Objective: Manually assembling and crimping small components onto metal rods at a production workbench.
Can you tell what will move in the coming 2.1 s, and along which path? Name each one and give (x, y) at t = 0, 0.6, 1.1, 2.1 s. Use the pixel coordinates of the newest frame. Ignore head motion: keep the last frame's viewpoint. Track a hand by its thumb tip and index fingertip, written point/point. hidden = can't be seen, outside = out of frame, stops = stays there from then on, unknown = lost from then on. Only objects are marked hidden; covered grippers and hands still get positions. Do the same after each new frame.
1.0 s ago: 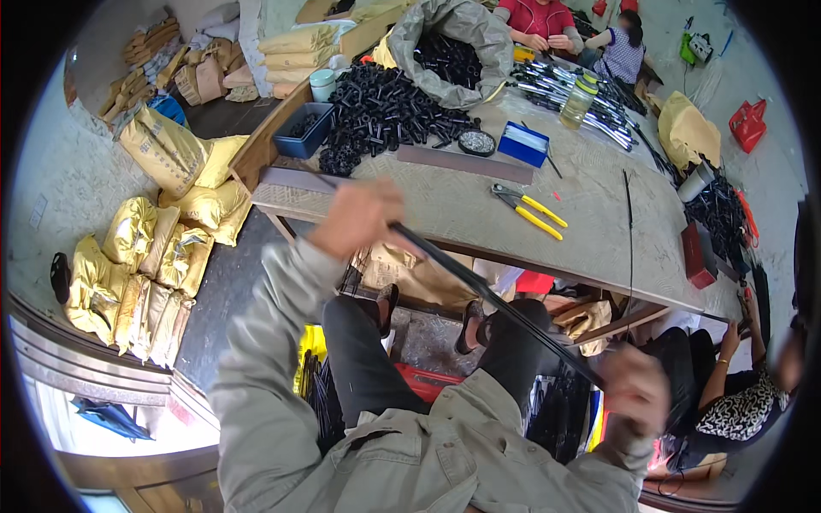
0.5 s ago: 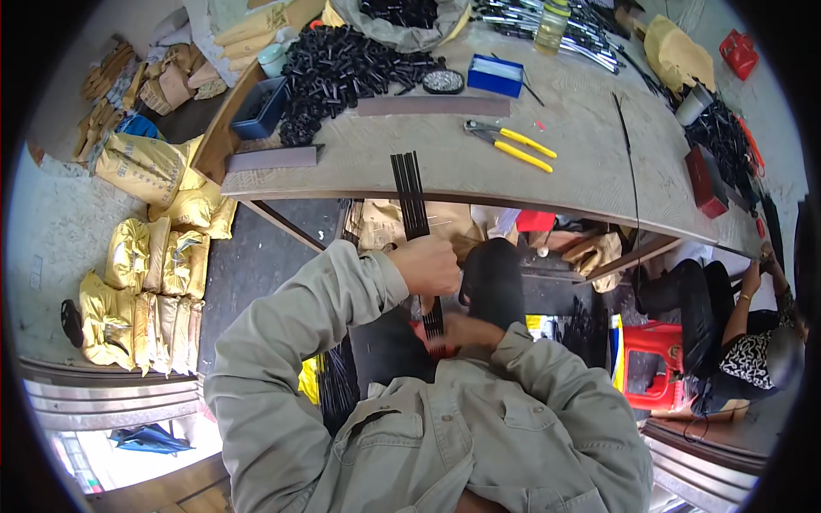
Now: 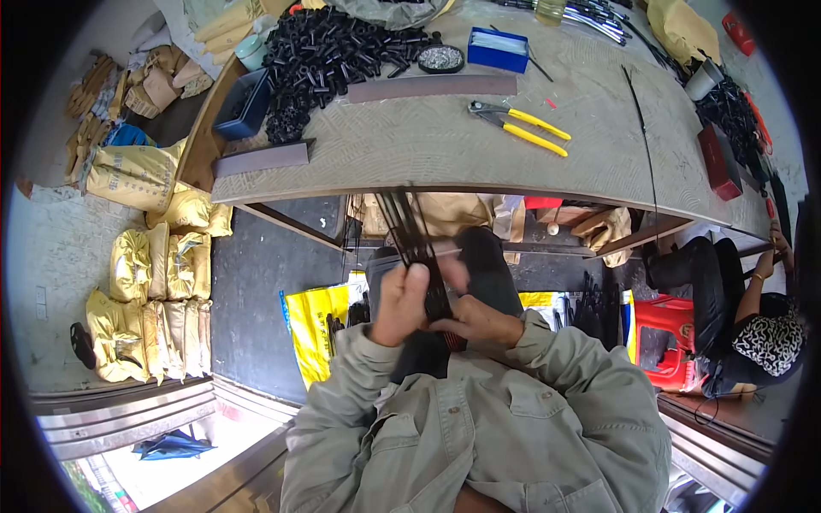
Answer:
bundle of thin black metal rods: (428, 280) (436, 301) (443, 323) (428, 294)
left hand: (425, 272)/(444, 264) (431, 237)/(446, 239) (444, 247)/(459, 246) (419, 236)/(434, 237)
right hand: (441, 325)/(432, 318) (439, 229)/(437, 221) (422, 69)/(418, 63) (356, 76)/(347, 75)

